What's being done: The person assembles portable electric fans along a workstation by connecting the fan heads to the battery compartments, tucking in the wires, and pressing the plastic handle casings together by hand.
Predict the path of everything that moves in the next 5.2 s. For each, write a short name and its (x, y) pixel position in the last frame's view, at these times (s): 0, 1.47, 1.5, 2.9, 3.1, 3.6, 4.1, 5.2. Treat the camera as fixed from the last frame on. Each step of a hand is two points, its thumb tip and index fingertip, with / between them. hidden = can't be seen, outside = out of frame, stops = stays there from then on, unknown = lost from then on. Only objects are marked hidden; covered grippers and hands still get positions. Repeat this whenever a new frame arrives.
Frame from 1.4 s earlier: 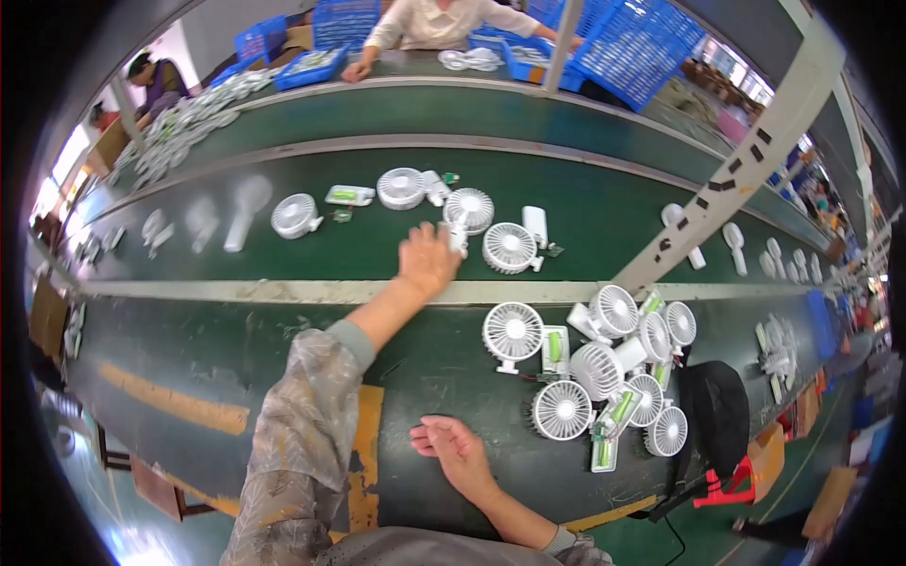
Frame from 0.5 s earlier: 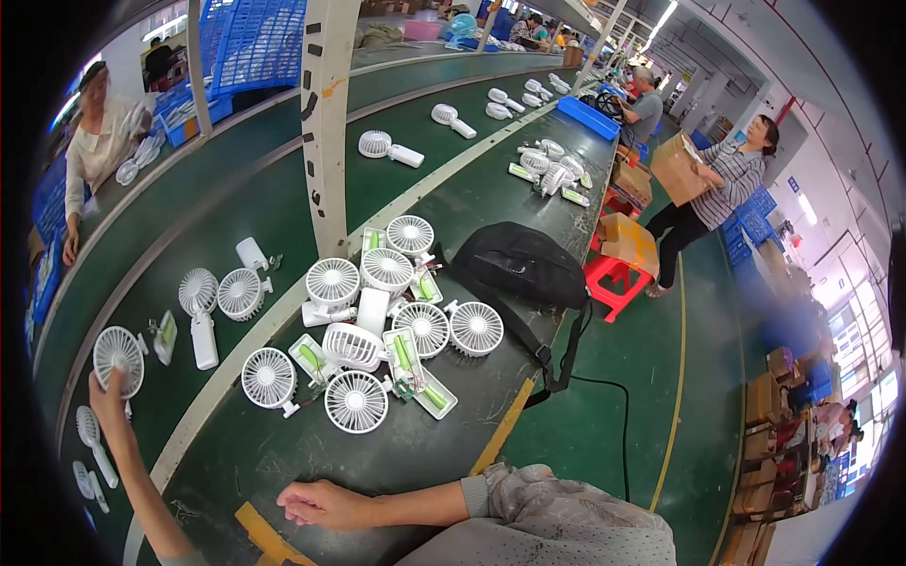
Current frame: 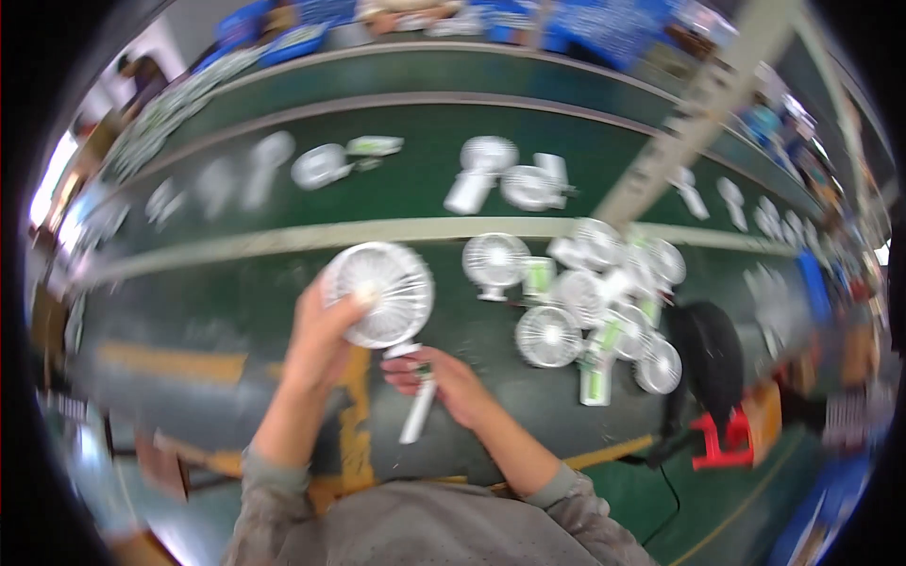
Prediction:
white handheld fan with open battery handle: (385, 311) (374, 363) (375, 363) (388, 349) stops
left hand: (361, 297)/(369, 264) (363, 352)/(351, 328) (364, 351)/(352, 328) (399, 394)/(396, 380) (396, 398)/(396, 379) (384, 391)/(381, 384) (381, 389)/(381, 387) (404, 399)/(406, 368)
right hand: (424, 356)/(399, 349) (402, 400)/(394, 396) (401, 402)/(393, 397) (415, 369)/(406, 376) (418, 374)/(407, 377) (418, 361)/(400, 374) (415, 368)/(399, 376) (438, 364)/(426, 371)

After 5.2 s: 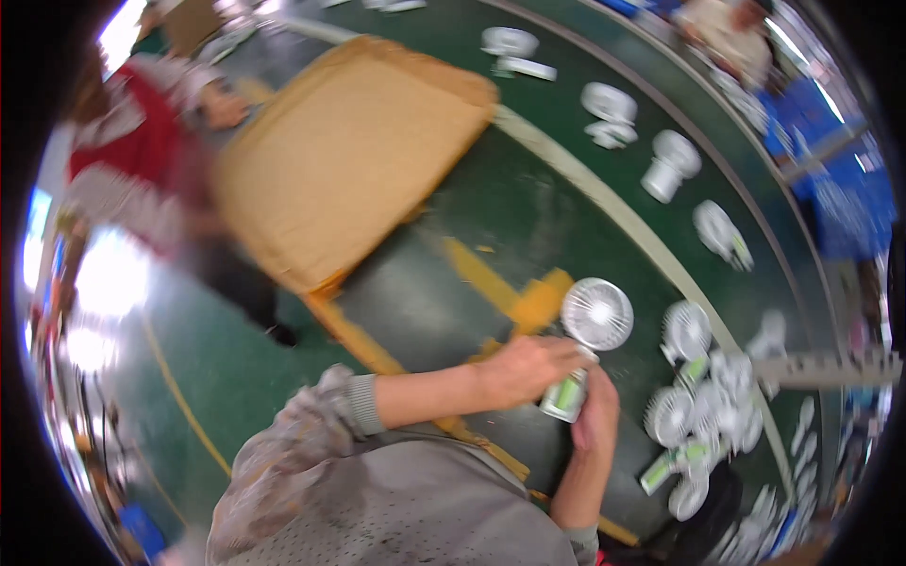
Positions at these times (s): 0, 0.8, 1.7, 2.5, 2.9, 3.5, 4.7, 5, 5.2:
left hand: (555, 374)/(585, 355) (544, 378)/(569, 362) (722, 417)/(764, 394) (251, 292)/(255, 278) (540, 392)/(552, 372) (549, 390)/(572, 378) (543, 376)/(547, 373) stops
right hand: (593, 367)/(578, 363) (559, 375)/(561, 348) (600, 372)/(589, 355) (591, 357)/(580, 351) (588, 355)/(576, 349) (576, 352)/(564, 347) stops

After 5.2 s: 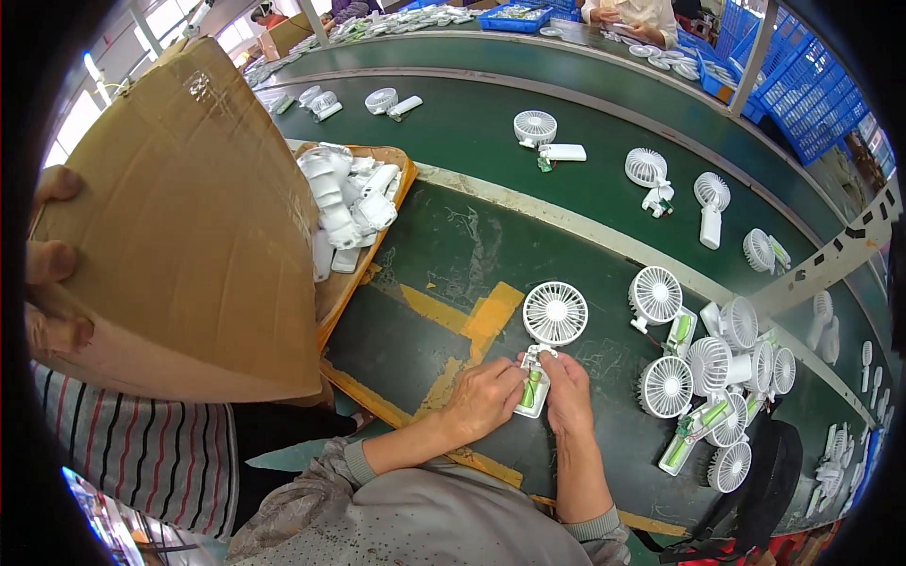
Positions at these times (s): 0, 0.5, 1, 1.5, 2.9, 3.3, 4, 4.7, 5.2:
white handheld fan with open battery handle: (552, 330) (551, 328) (551, 327) (549, 327) (554, 324) (549, 327) (529, 313) (536, 315) (537, 316)
white plastic handle cover: hidden hidden hidden hidden (420, 316) (420, 316) (420, 316) (449, 317) (442, 292)
left hand: (517, 385)/(520, 376) (474, 385)/(471, 358) (396, 395)/(381, 372) (390, 389)/(376, 366) (385, 383)/(349, 363) (385, 385)/(346, 366) (434, 325)/(410, 296) (446, 321)/(441, 310) (439, 284)/(434, 276)
right hand: (545, 353)/(534, 352) (545, 350)/(533, 351) (547, 348)/(534, 348) (543, 348)/(532, 347) (547, 346)/(535, 345) (546, 348)/(533, 347) (518, 335)/(511, 338) (528, 339)/(516, 344) (529, 340)/(516, 346)

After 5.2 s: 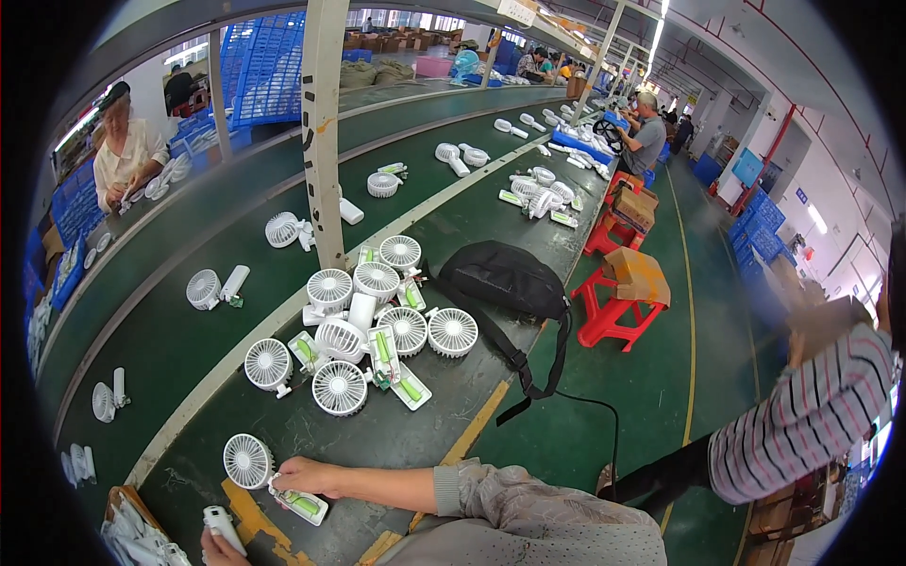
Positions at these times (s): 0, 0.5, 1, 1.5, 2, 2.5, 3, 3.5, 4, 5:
white handheld fan with open battery handle: (256, 470) (256, 470) (255, 474) (268, 463) (266, 465) (262, 471) (262, 473) (261, 473) (266, 473) (263, 447)
white plastic handle cover: (224, 531) (260, 525) (262, 531) (268, 526) (278, 519) (289, 508) (295, 510) (292, 511) (296, 507) (282, 498)
left hand: (215, 530)/(212, 529) (250, 525)/(243, 516) (265, 536)/(240, 523) (290, 540)/(259, 533) (300, 529)/(264, 524) (310, 517)/(269, 508) (320, 521)/(280, 513) (314, 520)/(279, 511) (326, 519)/(283, 512) (287, 500)/(296, 503)
right hand: (274, 485)/(278, 496) (273, 487)/(277, 496) (272, 491)/(277, 501) (286, 476)/(285, 484) (293, 482)/(281, 484) (301, 500)/(276, 491) (304, 507)/(276, 493) (302, 507)/(276, 493) (291, 505)/(277, 493) (281, 482)/(270, 473)

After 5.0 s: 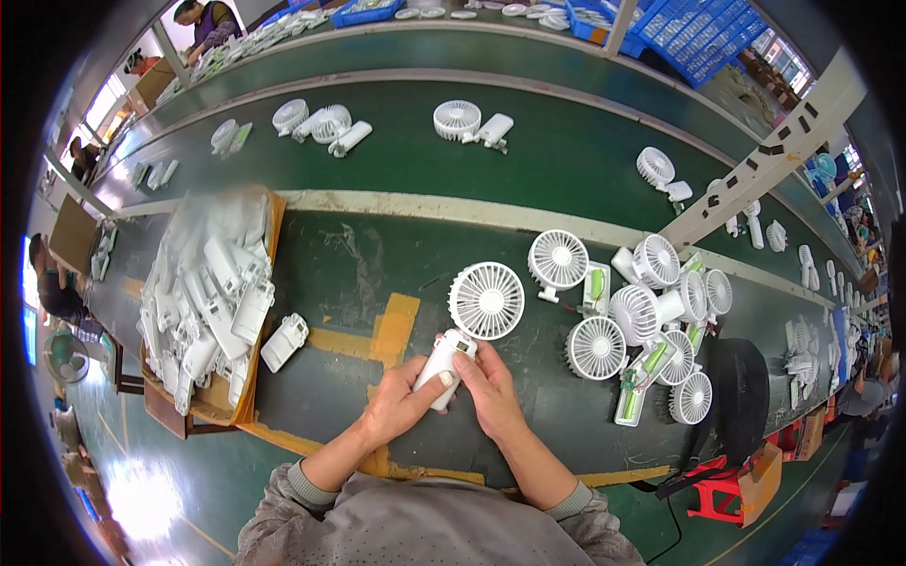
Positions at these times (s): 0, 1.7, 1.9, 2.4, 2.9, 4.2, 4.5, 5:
white handheld fan with open battery handle: (478, 316) (470, 334) (469, 333) (473, 334) (498, 324) (466, 311) stops
white plastic handle cover: (443, 368) (449, 380) (445, 377) (438, 377) (440, 364) (376, 312) stops
left hand: (447, 376)/(445, 380) (428, 290)/(424, 270) (426, 290)/(421, 265) (428, 284)/(425, 263) (442, 386)/(433, 350) (444, 357)/(447, 350) (448, 375)/(454, 365) (437, 368)/(443, 354)
right hand: (460, 358)/(455, 336) (430, 365)/(429, 345) (426, 364)/(430, 344) (422, 359)/(427, 343) (436, 338)/(436, 336) (463, 353)/(455, 345) stops

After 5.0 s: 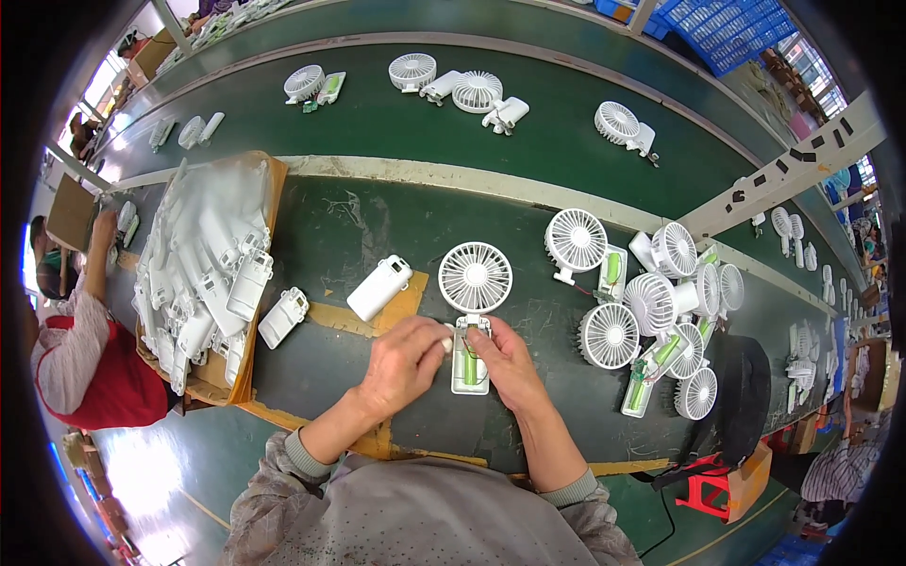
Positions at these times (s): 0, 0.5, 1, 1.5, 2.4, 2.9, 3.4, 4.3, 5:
white handheld fan with open battery handle: (474, 296) (596, 137) (626, 171) stops
white plastic handle cover: (378, 287) (388, 278) (347, 255) (328, 246) (323, 251) stops
white handheld fan with loose wired handle: (484, 98) (484, 98) (497, 86) (462, 139) (389, 335) (392, 342) (399, 356) (434, 349) (456, 321)
left hand: (443, 349)/(449, 335) (393, 289)/(390, 257) (352, 268)/(345, 240) (336, 260)/(329, 231) (391, 356)/(404, 295) (397, 367)/(402, 307) (384, 371)/(382, 324) (428, 328)/(416, 276) (443, 366)/(439, 336)
right hand: (472, 330)/(463, 322) (587, 174)/(581, 176) (543, 126)/(562, 121) (502, 180)/(514, 182) (486, 356)/(457, 331) (500, 369)/(503, 346) (480, 366)/(478, 361) (454, 385)/(447, 383) (465, 352)/(453, 362)

